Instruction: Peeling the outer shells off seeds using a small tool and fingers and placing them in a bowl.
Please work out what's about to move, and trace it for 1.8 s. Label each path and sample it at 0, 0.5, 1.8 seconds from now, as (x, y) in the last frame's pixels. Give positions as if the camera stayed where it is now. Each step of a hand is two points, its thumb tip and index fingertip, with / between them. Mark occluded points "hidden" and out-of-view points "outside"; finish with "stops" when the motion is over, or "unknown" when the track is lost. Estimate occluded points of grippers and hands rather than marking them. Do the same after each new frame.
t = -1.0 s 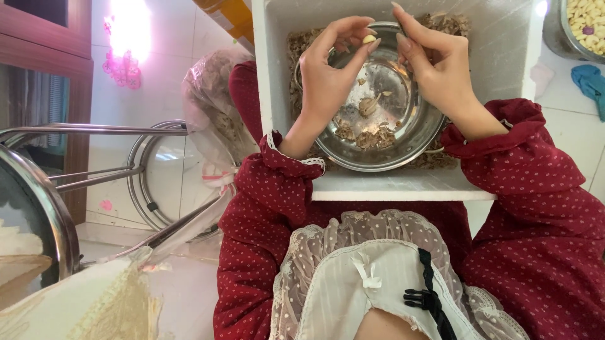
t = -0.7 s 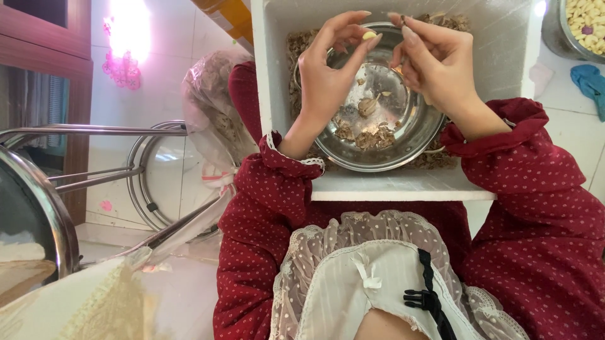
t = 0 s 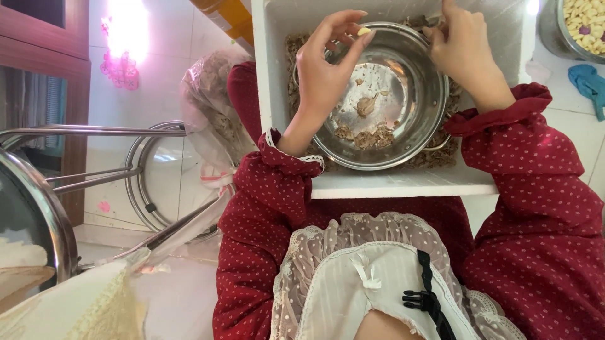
left hand: (369, 36)/(361, 18) (368, 36)/(360, 18) (385, 56)/(379, 14)
right hand: (434, 26)/(442, 29) (429, 44)/outside (386, 47)/(395, 56)

